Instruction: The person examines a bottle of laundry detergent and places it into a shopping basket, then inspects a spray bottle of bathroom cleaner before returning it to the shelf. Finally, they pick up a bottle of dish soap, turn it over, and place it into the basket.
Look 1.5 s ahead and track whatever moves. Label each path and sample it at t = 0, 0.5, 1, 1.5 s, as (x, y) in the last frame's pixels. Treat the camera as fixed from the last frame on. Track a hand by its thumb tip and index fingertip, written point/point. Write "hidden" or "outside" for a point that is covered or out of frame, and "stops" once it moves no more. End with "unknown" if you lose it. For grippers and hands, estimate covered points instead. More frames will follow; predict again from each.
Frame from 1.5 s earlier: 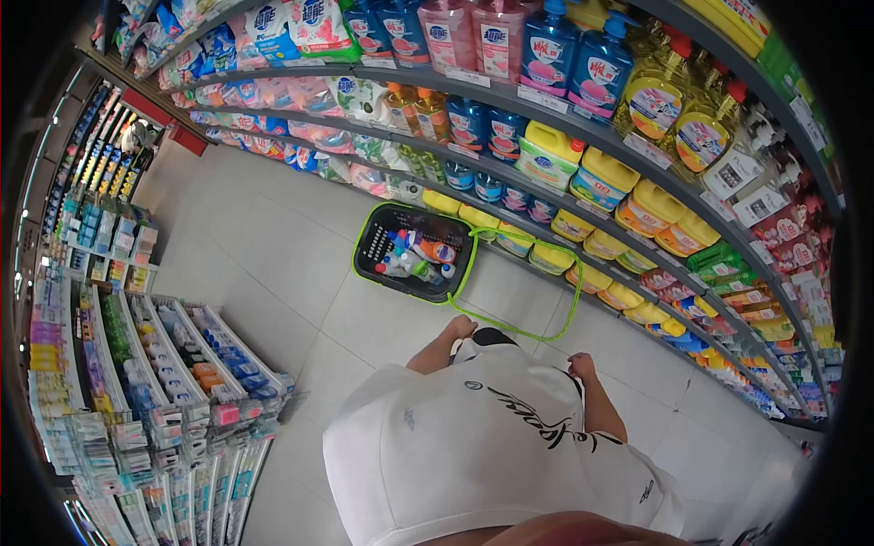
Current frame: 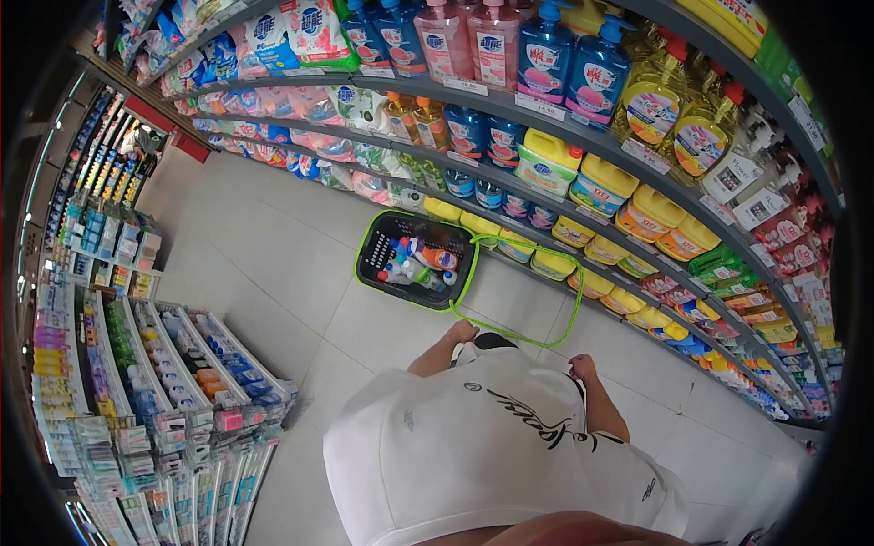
left hand: (476, 337)/(474, 337) (477, 333)/(472, 342) (473, 297)/(455, 282) (463, 298)/(452, 284)
right hand: (571, 360)/(568, 363) (568, 365)/(565, 368) (547, 335)/(550, 325) (536, 351)/(544, 349)

